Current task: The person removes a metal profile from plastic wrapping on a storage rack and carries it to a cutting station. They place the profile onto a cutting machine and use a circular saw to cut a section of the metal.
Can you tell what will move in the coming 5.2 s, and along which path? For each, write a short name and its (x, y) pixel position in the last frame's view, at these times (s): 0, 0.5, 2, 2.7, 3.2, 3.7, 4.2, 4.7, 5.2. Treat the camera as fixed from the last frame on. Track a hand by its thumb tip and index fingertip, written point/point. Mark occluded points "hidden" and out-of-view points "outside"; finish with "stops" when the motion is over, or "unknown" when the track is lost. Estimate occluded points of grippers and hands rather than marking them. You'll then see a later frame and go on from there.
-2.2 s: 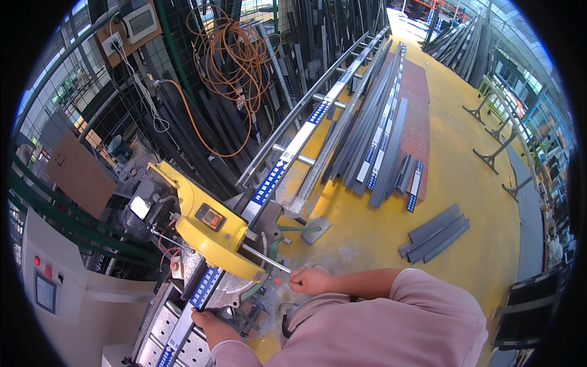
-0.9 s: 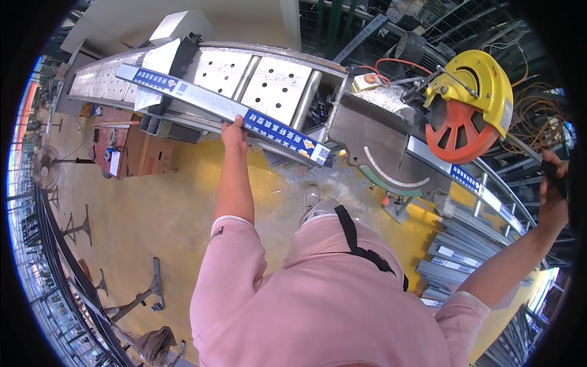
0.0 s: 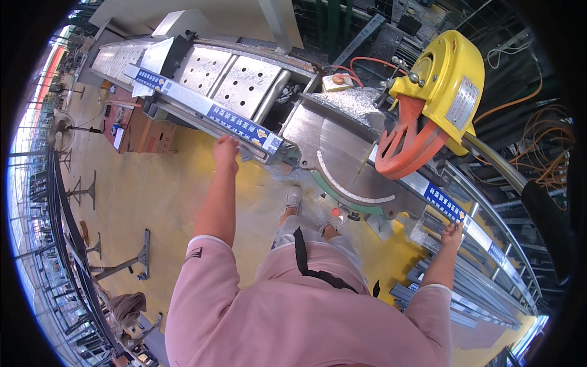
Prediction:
yellow circular saw head: (437, 101) (437, 101) (437, 101) (437, 101) (396, 134) (421, 126) (434, 103) stops
long metal profile with blue-white film: (472, 228) (423, 195) (392, 168) (411, 178) (475, 224) (466, 213) stops
short metal profile with blue-white film: (200, 106) (200, 106) (200, 106) (200, 106) (200, 106) (200, 106) (200, 106) (175, 104) hidden
short metal profile with blue-white film: hidden hidden hidden hidden (258, 97) (261, 100) (217, 109) (178, 105) (195, 104)
left hand: (234, 140)/(232, 137) (375, 174)/(372, 174) (286, 111)/(282, 115) (281, 106)/(281, 109) (281, 101)/(284, 105) (283, 102)/(282, 104) (266, 125)/(258, 129) (223, 112)/(211, 120) (211, 105)/(209, 113)
right hand: (461, 220)/(457, 220) (407, 188)/(402, 187) (456, 218)/(449, 215) (536, 216)/(526, 169) (343, 255)/(338, 263) (373, 298)/(369, 292) (317, 205)/(333, 170) (278, 158)/(285, 124) (315, 190)/(321, 177)

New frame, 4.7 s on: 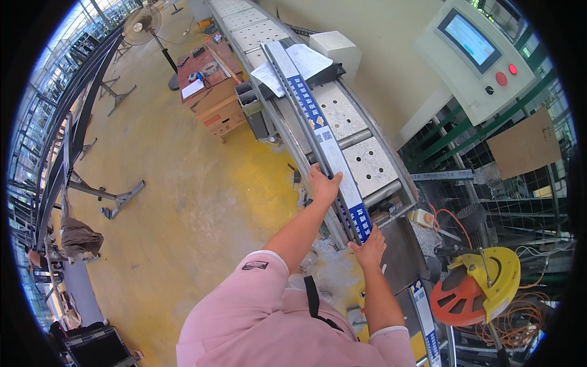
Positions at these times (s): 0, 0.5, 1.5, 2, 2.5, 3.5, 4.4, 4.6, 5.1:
yellow circular saw head: (477, 286) (477, 286) (477, 286) (477, 286) (477, 286) (477, 286) (444, 300) (473, 311) (478, 284)
long metal profile with blue-white film: (428, 330) (428, 330) (419, 322) (401, 268) (399, 269) (423, 316) (430, 349) stops
short metal profile with blue-white film: (326, 145) (335, 155) (348, 166) stops
short metal profile with blue-white film: hidden hidden hidden hidden hidden hidden (378, 205) (369, 186) (371, 216)
left hand: (339, 174)/(320, 169) (331, 158)/(316, 157) (387, 232)/(384, 234) (393, 238)/(389, 239) (375, 222)/(373, 219) (366, 206)/(363, 202) (364, 205)/(363, 200) (365, 203)/(364, 199) (374, 230)/(364, 227)
right hand: (351, 245)/(376, 225) (363, 288)/(371, 280) (416, 318)/(412, 315) (413, 298)/(412, 296) (416, 325)/(412, 324) (469, 347)/(469, 336) (365, 348)/(359, 349) outside (410, 344)/(442, 333)

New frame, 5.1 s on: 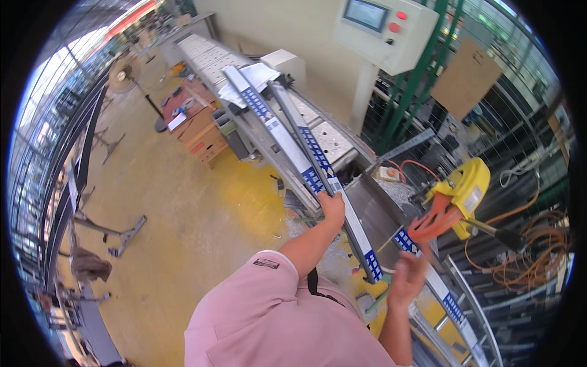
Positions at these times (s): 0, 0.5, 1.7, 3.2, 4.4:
short metal profile with blue-white film: (273, 127) (255, 128) hidden hidden hidden
short metal profile with blue-white film: (328, 179) (273, 124) (173, 137) (93, 258) (98, 136)
left hand: (335, 190)/(327, 191) (292, 151)/(284, 152) (192, 146)/(175, 145) (117, 238)/(114, 242) (96, 137)/(99, 133)
right hand: (394, 266)/(423, 244) (321, 207)/(335, 184) (351, 304)/(355, 308) (208, 216)/(202, 195) (131, 134)/(133, 123)

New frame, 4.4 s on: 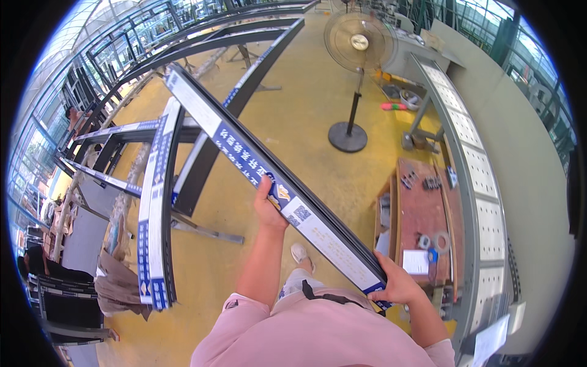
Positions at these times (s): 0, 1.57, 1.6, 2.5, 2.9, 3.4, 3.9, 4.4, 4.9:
short metal profile with blue-white film: (271, 183) (286, 25) (287, 26) hidden hidden hidden hidden hidden hidden
left hand: (262, 178)/(277, 174) (201, 135)/(201, 137) (201, 135)/(201, 136) (230, 123)/(227, 119) (254, 249)/(256, 249) outside outside outside outside
right hand: (368, 302)/(376, 254) (297, 29)/(296, 32) (297, 30)/(296, 33) (227, 99)/(218, 100) (265, 196)/(261, 199) (268, 280)/(272, 277) (225, 358)/(228, 354) outside outside

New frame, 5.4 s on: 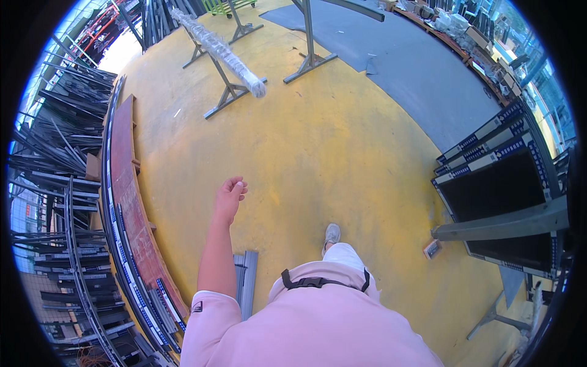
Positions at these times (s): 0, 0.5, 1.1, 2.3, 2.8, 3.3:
orange mallet: hidden (310, 52) (310, 52) (271, 57) (330, 52) (412, 178)
left hand: (237, 184)/(239, 181) (233, 78)/(225, 85) (201, 69)/(197, 84) (227, 55)/(214, 59) (325, 69)/(319, 84) (406, 186)/(409, 200)
right hand: (380, 317)/(379, 316) (383, 92)/(383, 92) (341, 80)/(341, 84) (283, 62)/(279, 65) (323, 72)/(322, 86) (381, 181)/(380, 192)

